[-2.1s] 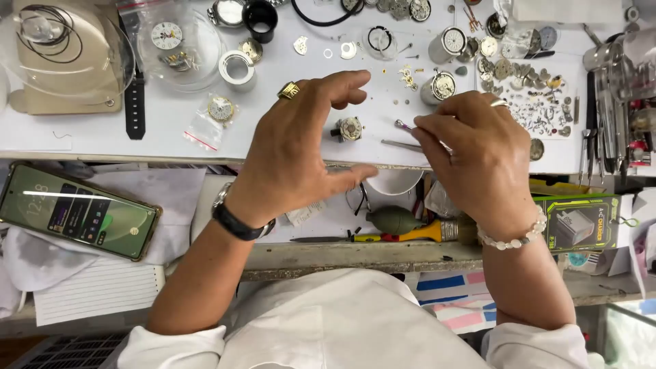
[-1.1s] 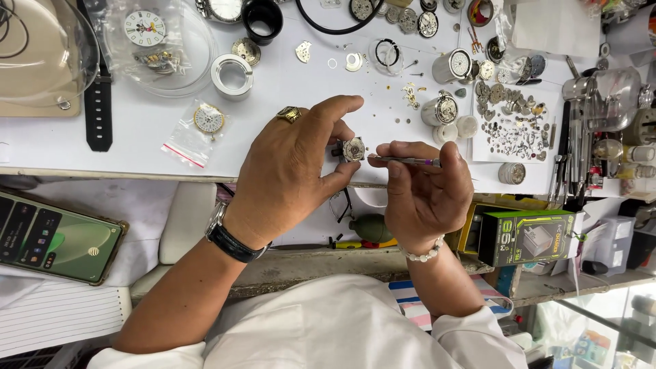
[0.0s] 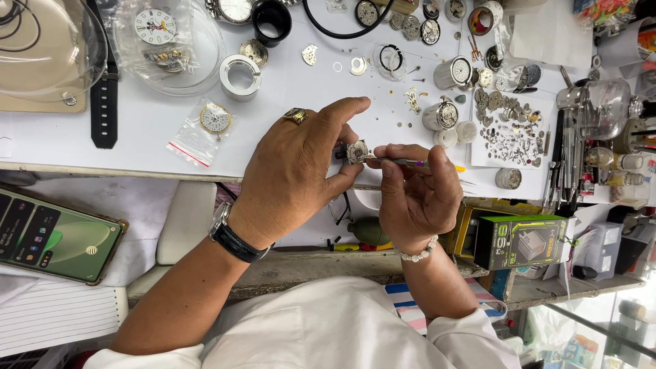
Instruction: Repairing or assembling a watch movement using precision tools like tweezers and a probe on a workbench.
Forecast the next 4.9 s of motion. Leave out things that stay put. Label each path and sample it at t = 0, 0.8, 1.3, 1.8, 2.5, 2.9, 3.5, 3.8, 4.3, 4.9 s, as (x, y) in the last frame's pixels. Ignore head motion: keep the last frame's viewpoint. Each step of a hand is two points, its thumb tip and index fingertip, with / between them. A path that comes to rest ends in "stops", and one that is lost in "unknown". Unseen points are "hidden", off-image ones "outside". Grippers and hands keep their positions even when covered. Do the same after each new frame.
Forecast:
right hand: (394, 164)/(440, 155) (397, 167)/(432, 157) (394, 166)/(432, 160) (404, 164)/(429, 155) (404, 162)/(426, 153) (406, 163)/(425, 152) (398, 166)/(418, 158) (401, 166)/(423, 157) (397, 166)/(414, 159) (397, 169)/(415, 162)

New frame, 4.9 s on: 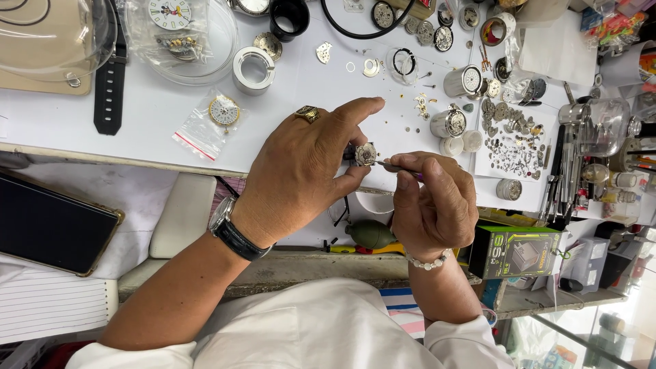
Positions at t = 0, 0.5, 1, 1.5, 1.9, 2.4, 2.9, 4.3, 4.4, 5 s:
watch movement in small holder: (365, 155) (365, 155) (363, 155) (364, 154) (369, 155) (377, 153) (381, 144) stops
small purple-banded screwdriver: (402, 169) (401, 168) (401, 164) (402, 162) (448, 166) stops
steel tweezers: hidden hidden hidden hidden (426, 180) (440, 181) (502, 227) (560, 241) (538, 216) (489, 188)
left hand: (358, 162)/(376, 111) (358, 162)/(376, 113) (356, 164)/(373, 111) (358, 163)/(375, 110) (364, 176)/(380, 102) (366, 164)/(386, 104) (372, 167)/(392, 92) (371, 161)/(391, 91) (370, 161)/(391, 93) (365, 162)/(389, 94)
right hand: (409, 174)/(431, 168) (407, 171)/(426, 164) (403, 164)/(423, 161) (401, 162)/(424, 158) (442, 167)/(451, 169) (444, 189)/(450, 179) (480, 217)/(497, 216) (528, 237)/(528, 210) (516, 225)/(514, 189) (471, 173)/(468, 165)

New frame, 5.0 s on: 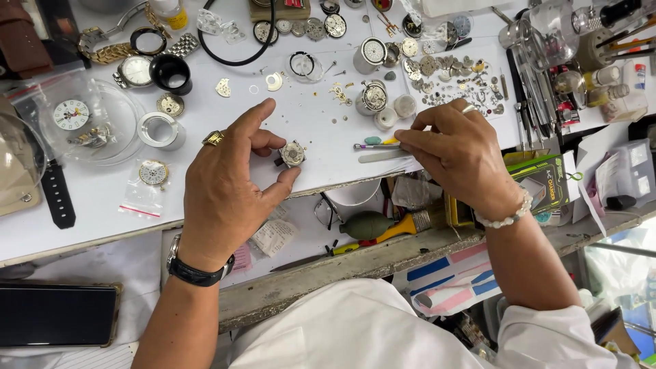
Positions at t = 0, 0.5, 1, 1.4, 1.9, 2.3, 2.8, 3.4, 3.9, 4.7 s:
yellow-handled oiler probe: (400, 138) (422, 133) (420, 127) (416, 126) (416, 125) (397, 161) (340, 182) (324, 179) (323, 178) (317, 176)
right hand: (405, 141)/(398, 135) (420, 134)/(420, 128) (412, 126)/(410, 121) (406, 127)/(403, 119) (408, 124)/(403, 118) (387, 162)/(391, 155) (335, 183)/(336, 180) (321, 177)/(317, 176) stops

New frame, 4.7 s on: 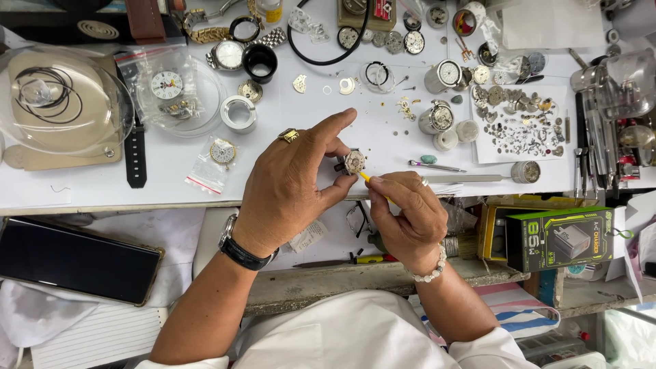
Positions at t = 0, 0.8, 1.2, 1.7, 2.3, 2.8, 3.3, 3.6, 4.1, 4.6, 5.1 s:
steel tweezers: (458, 179) (458, 179) (458, 179) (458, 179) (458, 179) (497, 171) (552, 194) (460, 207) (425, 204) (437, 205) (391, 219)
yellow-handled oiler probe: (374, 183) (374, 183) (375, 184) (374, 183) (464, 167) (465, 146) stops
right hand: (376, 185)/(375, 183) (376, 186)/(376, 182) (375, 186)/(374, 182) (375, 185)/(375, 182) (463, 167)/(468, 168) (482, 176)/(486, 169) (511, 186)/(535, 180) (424, 197)/(443, 196) (392, 188)/(401, 187) (408, 194)/(418, 194) (382, 208)/(386, 205)

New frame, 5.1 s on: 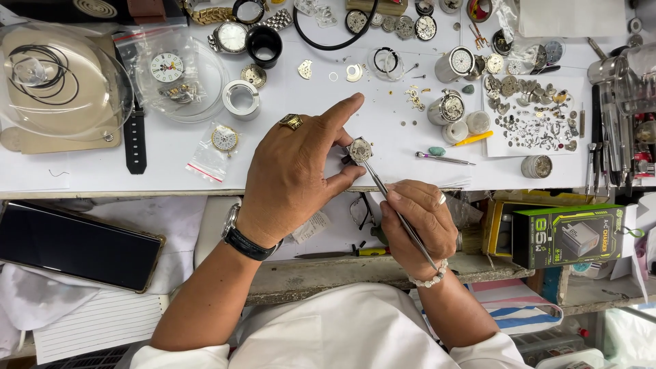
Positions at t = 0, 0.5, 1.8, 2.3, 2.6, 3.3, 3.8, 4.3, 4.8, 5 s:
right hand: (387, 201)/(392, 198) (386, 201)/(395, 199) (392, 197)/(405, 202) (388, 202)/(402, 200) (388, 199)/(399, 202) (394, 197)/(410, 202) (390, 198)/(404, 203) (389, 198)/(404, 203) (386, 200)/(393, 201) (388, 198)/(392, 201)

